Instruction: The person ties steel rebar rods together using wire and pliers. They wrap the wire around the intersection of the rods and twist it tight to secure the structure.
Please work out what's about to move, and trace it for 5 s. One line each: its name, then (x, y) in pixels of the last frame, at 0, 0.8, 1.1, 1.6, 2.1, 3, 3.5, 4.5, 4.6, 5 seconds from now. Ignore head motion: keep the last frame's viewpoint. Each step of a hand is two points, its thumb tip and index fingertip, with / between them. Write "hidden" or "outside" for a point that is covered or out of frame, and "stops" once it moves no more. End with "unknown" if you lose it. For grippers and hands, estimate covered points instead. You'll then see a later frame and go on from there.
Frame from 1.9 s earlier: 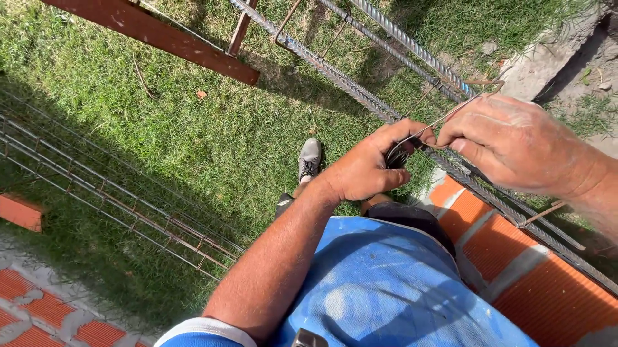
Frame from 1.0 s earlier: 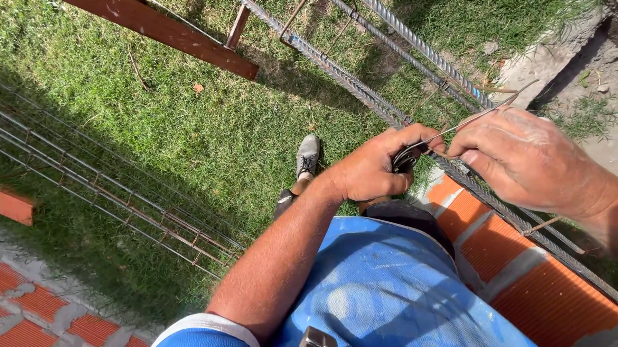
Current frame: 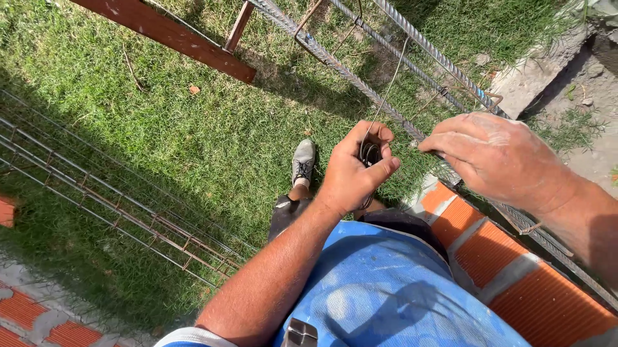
coil of tie wire: (370, 159) (396, 187) (403, 176) (409, 179) (406, 180) (406, 174) (413, 177) (324, 246) (310, 270) (292, 286)
rusty rectangular steel stirrup: (477, 106) (467, 123) (462, 119) (452, 120) (454, 119) (453, 113) (458, 117) (438, 141) stops
left hand: (400, 164)/(395, 138) (438, 142)/(420, 138) (430, 138)/(417, 144) (430, 139)/(418, 147) (432, 136)/(427, 136) (427, 137)/(428, 130) (431, 137)/(431, 133) (348, 194)/(369, 218) (340, 224)/(362, 231) (343, 277)/(356, 291)
right hand: (443, 146)/(421, 143) (444, 156)/(440, 137) (497, 134)/(495, 118) (486, 98)/(481, 100) (481, 93)/(482, 103) (484, 90)/(481, 104) (492, 94)/(482, 103) (461, 164)/(475, 116) (385, 204)/(385, 175) (388, 246)/(422, 229)

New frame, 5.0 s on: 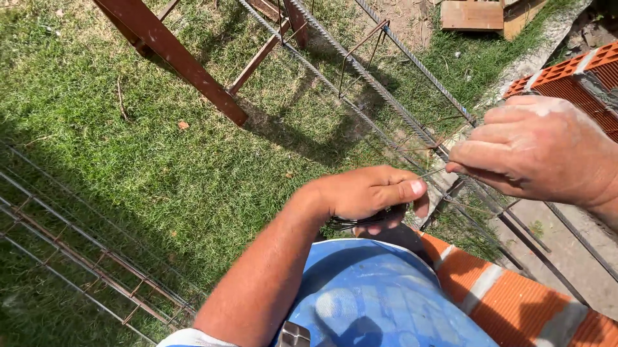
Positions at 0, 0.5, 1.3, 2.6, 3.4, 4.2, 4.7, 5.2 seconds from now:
coil of tie wire: (367, 217) (404, 177) (347, 206) hidden hidden hidden hidden hidden
left hand: (424, 187)/(420, 217) (386, 193)/(430, 161) (370, 185)/(356, 205) (433, 157)/(414, 131) (436, 143)/(436, 143) stops
right hand: (452, 167)/(472, 156) (474, 131)/(477, 130) (484, 110)/(482, 110) (457, 132)/(449, 98) (456, 133)/(445, 111) (458, 129)/(470, 115) (456, 129)/(465, 111) (456, 127)/(468, 107)

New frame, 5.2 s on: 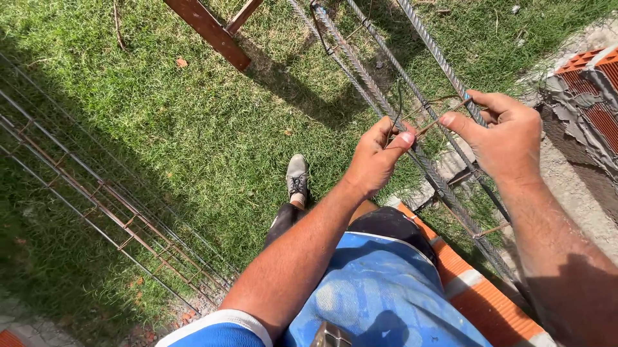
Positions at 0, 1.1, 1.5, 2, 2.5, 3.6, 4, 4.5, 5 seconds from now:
rusty rectangular steel stirrup: (429, 122) (430, 121) (431, 121) (431, 124) (416, 132) (430, 120) (435, 124) stops
left hand: (409, 136)/(412, 134) (410, 136)/(406, 140) (411, 136)/(409, 139) (412, 136)/(405, 137) (376, 140)/(364, 124) (392, 148)/(402, 123) (415, 136)/(411, 150) (417, 136)/(405, 148) (416, 136)/(404, 150)
right hand: (444, 117)/(468, 92) (444, 116)/(464, 92) (449, 115)/(468, 97) (439, 129)/(451, 93) (428, 132)/(439, 118) (449, 115)/(471, 84) (448, 119)/(467, 82) (448, 116)/(462, 82) (456, 95)/(448, 106)

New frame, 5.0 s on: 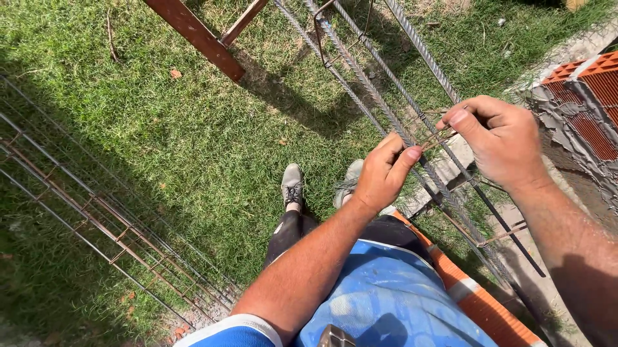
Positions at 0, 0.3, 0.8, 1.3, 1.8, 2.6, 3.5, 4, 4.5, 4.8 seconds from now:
coil of tie wire: hidden hidden hidden hidden (373, 227) (354, 227) (363, 224) (358, 224) (350, 220) (344, 220)
rusty rectangular steel stirrup: (433, 139) (433, 136) (432, 137) (432, 133) (440, 133) (437, 136) (447, 133) (447, 134) (440, 136) (440, 136)
left hand: (415, 149)/(403, 163) (415, 148)/(411, 129) (414, 148)/(408, 135) (414, 147)/(408, 137) (407, 145)/(401, 132) (409, 148)/(400, 133) (418, 154)/(408, 133) (415, 153)/(406, 133) (415, 152)/(404, 133) (409, 153)/(397, 135)
right hand: (452, 110)/(445, 120) (454, 102)/(449, 114) (462, 99)/(456, 111) (454, 134)/(445, 138) (410, 190)/(413, 188) (406, 152)/(400, 156) (416, 161)/(418, 155) (433, 156)/(422, 159) (433, 147)/(427, 154) (429, 154)/(428, 152)

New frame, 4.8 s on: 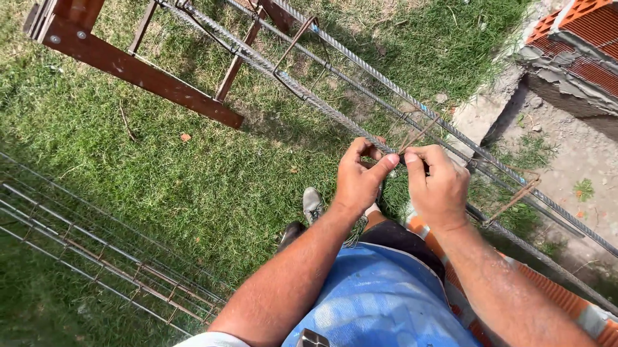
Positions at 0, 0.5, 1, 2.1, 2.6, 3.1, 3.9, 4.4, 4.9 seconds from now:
coil of tie wire: (353, 232) (344, 229) (335, 226) (345, 235) (353, 232) (333, 220) (443, 240) (443, 242) (441, 235)
left hand: (395, 155)/(381, 142) (397, 164)/(387, 156) (399, 156)/(387, 153) (395, 155)/(381, 156) (392, 151)/(379, 155) (366, 163)/(365, 167) (430, 157)/(425, 173) (385, 157)/(389, 138) (389, 161)/(373, 145)
right hand: (411, 152)/(410, 151) (408, 152)/(409, 151) (406, 146)/(406, 147) (399, 148)/(393, 158) (390, 145)/(395, 158) (387, 153)/(390, 162) (391, 160)/(387, 164) (394, 149)/(392, 149) (432, 118)/(429, 131)

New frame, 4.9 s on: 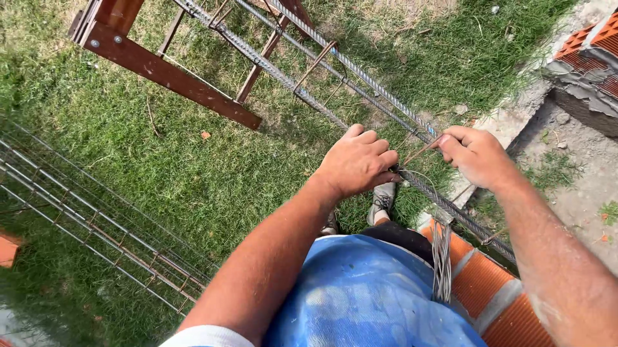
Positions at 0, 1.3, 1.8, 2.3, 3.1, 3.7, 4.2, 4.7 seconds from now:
left hand: (398, 182)/(383, 165) (399, 184)/(381, 169) (395, 183)/(381, 168) (390, 181)/(386, 172) (384, 176)/(381, 170) (395, 182)/(383, 168) (381, 177)/(376, 176) (387, 178)/(374, 169)
right hand: (443, 142)/(439, 154) (438, 136)/(426, 149) (443, 139)/(444, 140) (395, 184)/(402, 178) (389, 180)/(410, 190) (317, 223)/(325, 217) (47, 151)/(70, 166) outside

